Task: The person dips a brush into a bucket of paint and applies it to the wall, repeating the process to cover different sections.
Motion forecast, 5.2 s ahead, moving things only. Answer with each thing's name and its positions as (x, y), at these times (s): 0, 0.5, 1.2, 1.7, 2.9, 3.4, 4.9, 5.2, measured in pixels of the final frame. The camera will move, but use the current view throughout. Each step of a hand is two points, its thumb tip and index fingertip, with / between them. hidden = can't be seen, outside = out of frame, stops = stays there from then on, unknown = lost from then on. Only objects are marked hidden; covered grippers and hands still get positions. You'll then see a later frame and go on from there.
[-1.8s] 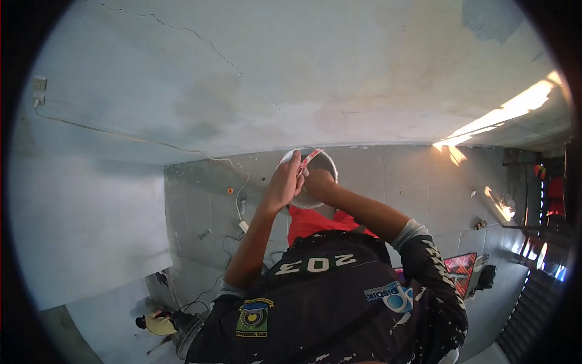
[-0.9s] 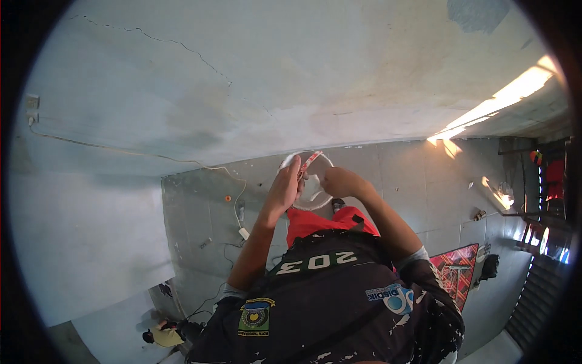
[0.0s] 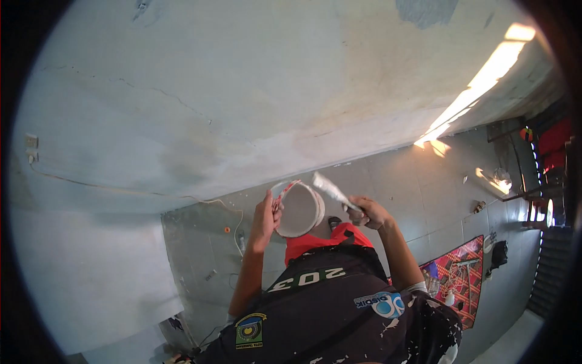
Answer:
white paint bucket: (296, 208) (267, 228) (262, 232) (261, 233) (306, 192) (311, 197) stops
paintbrush: (336, 193) (338, 130) (335, 130) (339, 111) (328, 125) (324, 142) (326, 156) (332, 121)
left hand: (269, 189)/(282, 207) (237, 216)/(251, 229) (225, 227)/(241, 237) (231, 224)/(244, 237) (305, 185)/(306, 192) (312, 186)/(312, 192) (300, 198)/(298, 200) (301, 198)/(299, 199)
right hand: (349, 200)/(349, 210) (342, 137)/(341, 145) (338, 136)/(340, 143) (341, 121)/(339, 131) (337, 139)/(334, 140) (332, 152)/(334, 144) (335, 159)/(334, 152) (343, 132)/(344, 123)

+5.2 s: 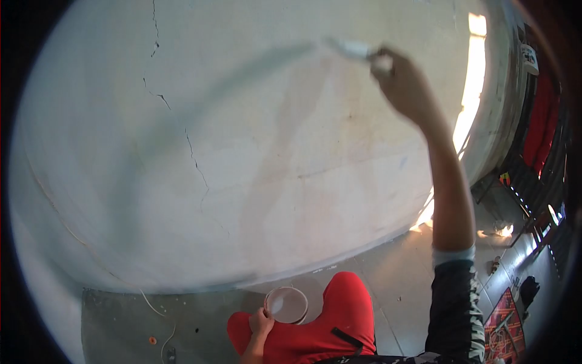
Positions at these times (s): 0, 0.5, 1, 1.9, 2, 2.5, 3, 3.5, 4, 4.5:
paintbrush: (356, 51) (333, 152) (333, 122) (311, 239) (312, 241) (305, 84) (305, 235) (290, 103) (291, 220) (254, 100)
right hand: (375, 67)/(375, 55) (344, 174)/(344, 164) (345, 123)/(342, 113) (322, 241)/(320, 236) (321, 244)/(320, 243) (317, 109)/(317, 95) (313, 239)/(312, 238) (300, 119)/(299, 106) (297, 232)/(295, 225) (264, 130)/(258, 125)

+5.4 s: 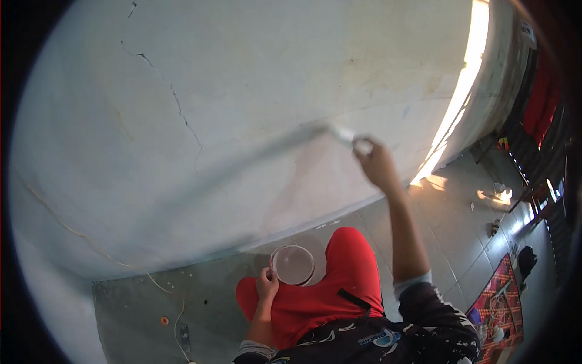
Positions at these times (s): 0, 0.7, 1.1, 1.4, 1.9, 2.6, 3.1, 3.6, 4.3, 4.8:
paintbrush: (346, 136) (353, 155) (356, 112) (357, 79) (374, 178) (303, 256) (292, 271) (297, 266) (314, 248) (362, 149)
left hand: (275, 269)/(271, 267) (275, 268)/(271, 267) (276, 267)/(272, 267) (273, 269)/(270, 267) (274, 269)/(267, 266) (277, 269)/(270, 269) (265, 294)/(249, 284) (266, 290)/(250, 281) (267, 287)/(252, 278) (267, 285)/(253, 277)
right hand: (357, 149)/(359, 141) (370, 154)/(367, 153) (384, 21)/(385, 19) (358, 107)/(362, 92) (380, 185)/(381, 178) (316, 254)/(309, 251) (301, 271)/(298, 270) (303, 262)/(303, 263) (326, 239)/(328, 244) (383, 162)/(377, 163)

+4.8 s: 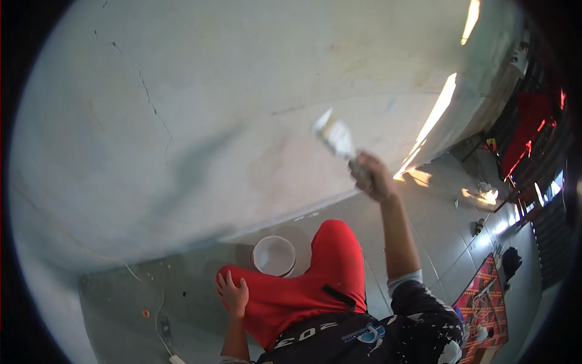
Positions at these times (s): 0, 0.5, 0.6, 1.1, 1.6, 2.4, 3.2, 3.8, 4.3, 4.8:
paintbrush: (339, 140) (348, 38) (341, 81) outside (331, 90) (334, 21) (306, 72) (286, 99) (295, 179) (373, 14)
right hand: (361, 155)/(355, 156) (358, 66)/(360, 49) (348, 108)/(351, 91) outside (342, 115)/(339, 104) (343, 44)/(343, 38) (317, 97)/(318, 86) (302, 111)/(299, 98) (309, 183)/(306, 175) (385, 26)/(386, 20)

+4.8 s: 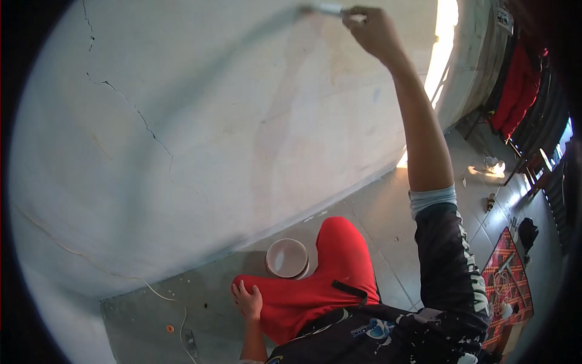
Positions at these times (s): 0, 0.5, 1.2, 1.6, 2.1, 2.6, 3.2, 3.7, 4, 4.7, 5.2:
paintbrush: (333, 11) (336, 136) (329, 57) (332, 190) (339, 201) (343, 200) (342, 203) stops
left hand: (255, 285)/(241, 279) (256, 283)/(241, 277) (256, 284)/(241, 278) (296, 279)/(296, 282) (283, 282)/(294, 293) (303, 293)/(315, 298) (260, 259)/(267, 264) (265, 260)/(265, 262) (266, 261)/(264, 264) (274, 260)/(273, 261) (280, 258)/(275, 260)
right hand: (347, 19)/(347, 13) (348, 143)/(346, 133) (341, 75)/(341, 69) (339, 197)/(341, 196) (336, 213)/(341, 220) (339, 215)/(340, 222) (339, 216)/(342, 224) stops

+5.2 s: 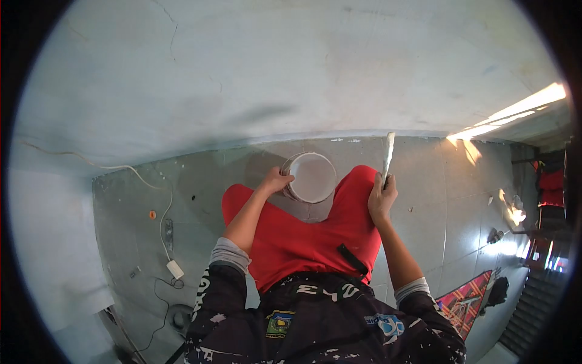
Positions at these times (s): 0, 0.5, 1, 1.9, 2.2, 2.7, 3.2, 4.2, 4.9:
white paint bucket: (310, 177) (280, 193) hidden hidden hidden hidden hidden hidden hidden
paintbrush: (388, 156) (327, 222) hidden hidden hidden hidden hidden hidden hidden
left hand: (292, 176)/(286, 175) (238, 186)/(225, 183) unknown
right hand: (379, 173)/(380, 182) (351, 252)/(368, 242) unknown

